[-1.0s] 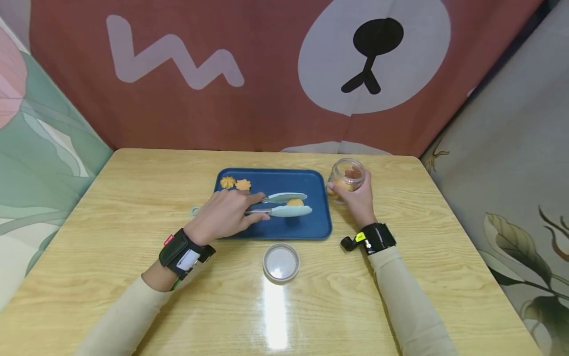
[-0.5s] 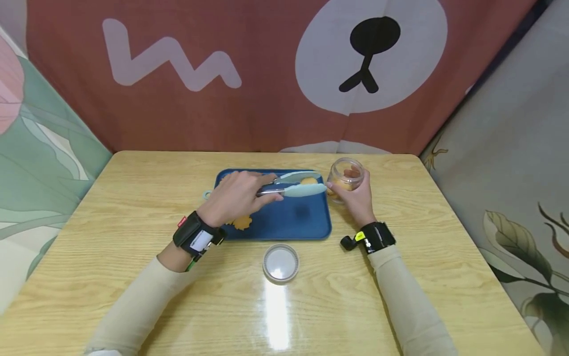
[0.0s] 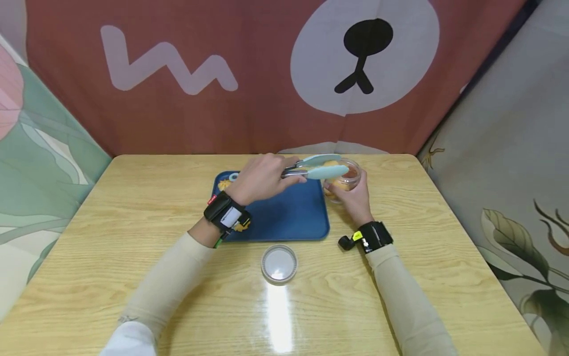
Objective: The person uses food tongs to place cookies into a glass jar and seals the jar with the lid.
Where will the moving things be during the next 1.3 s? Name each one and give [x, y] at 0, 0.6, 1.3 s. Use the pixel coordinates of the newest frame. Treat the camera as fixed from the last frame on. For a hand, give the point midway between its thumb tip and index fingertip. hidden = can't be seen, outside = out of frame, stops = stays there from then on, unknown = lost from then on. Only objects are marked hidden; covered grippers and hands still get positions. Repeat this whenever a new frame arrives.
metal tongs with light blue tips: [292, 171] [309, 165] [303, 162]
flower-shaped cookie: [331, 164] [345, 160] [340, 175]
left hand: [306, 171] [323, 165] [319, 161]

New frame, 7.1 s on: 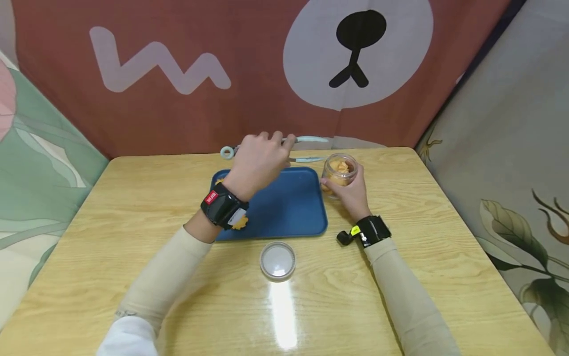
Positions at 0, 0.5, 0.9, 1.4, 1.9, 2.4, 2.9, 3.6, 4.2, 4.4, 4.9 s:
metal tongs with light blue tips: hidden [223, 167] [191, 186] [189, 193] [191, 194] [194, 193] [197, 192] [198, 195] [219, 191] [234, 188] [264, 177]
flower-shaped cookie: hidden hidden [221, 181] [221, 181] [221, 181] [221, 181] [221, 181] [228, 180] [255, 175] [271, 173] [302, 163]

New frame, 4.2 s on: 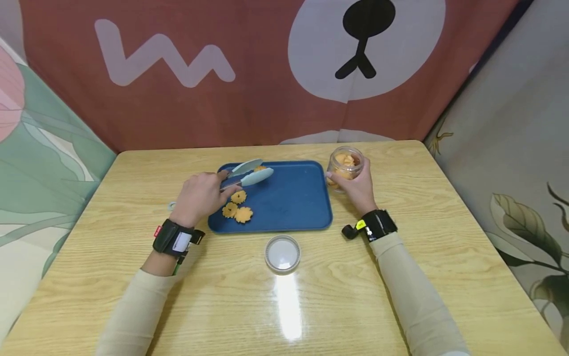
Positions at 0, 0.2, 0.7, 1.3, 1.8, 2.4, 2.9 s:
metal tongs with light blue tips: [224, 185] [239, 182] [269, 171] [303, 164] [308, 163] [298, 165] [263, 163]
flower-shaped cookie: [260, 169] [276, 167] [307, 157] [340, 152] [344, 153] [345, 157] [345, 160]
left hand: [237, 185] [251, 183] [283, 170] [315, 165] [320, 163] [310, 164] [281, 162]

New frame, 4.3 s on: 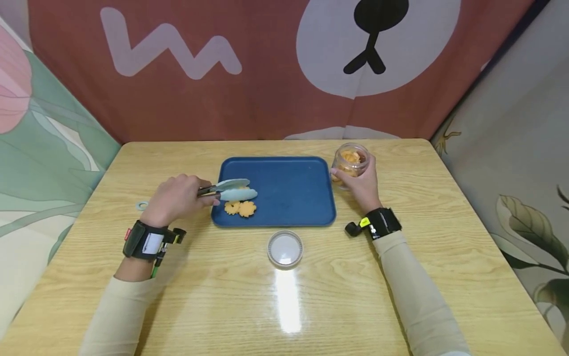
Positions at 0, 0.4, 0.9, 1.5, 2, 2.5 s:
metal tongs with light blue tips: [202, 196] [209, 192] [251, 176] [295, 151] [318, 149] [321, 145]
flower-shaped cookie: [240, 188] [251, 181] [291, 164] [338, 147] [355, 149] hidden
left hand: [217, 196] [225, 190] [264, 176] [312, 154] [329, 158] [335, 149]

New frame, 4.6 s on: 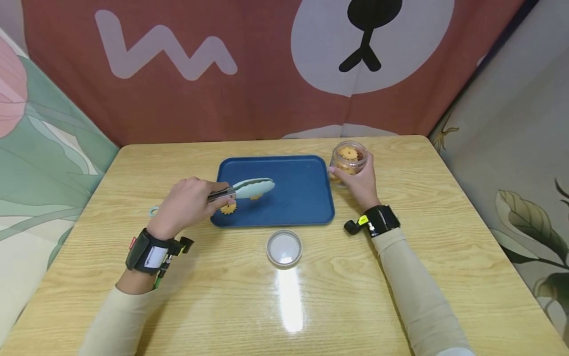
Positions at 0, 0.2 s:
metal tongs with light blue tips: [216, 196] [236, 187]
flower-shaped cookie: [256, 196] [274, 184]
left hand: [235, 196] [251, 188]

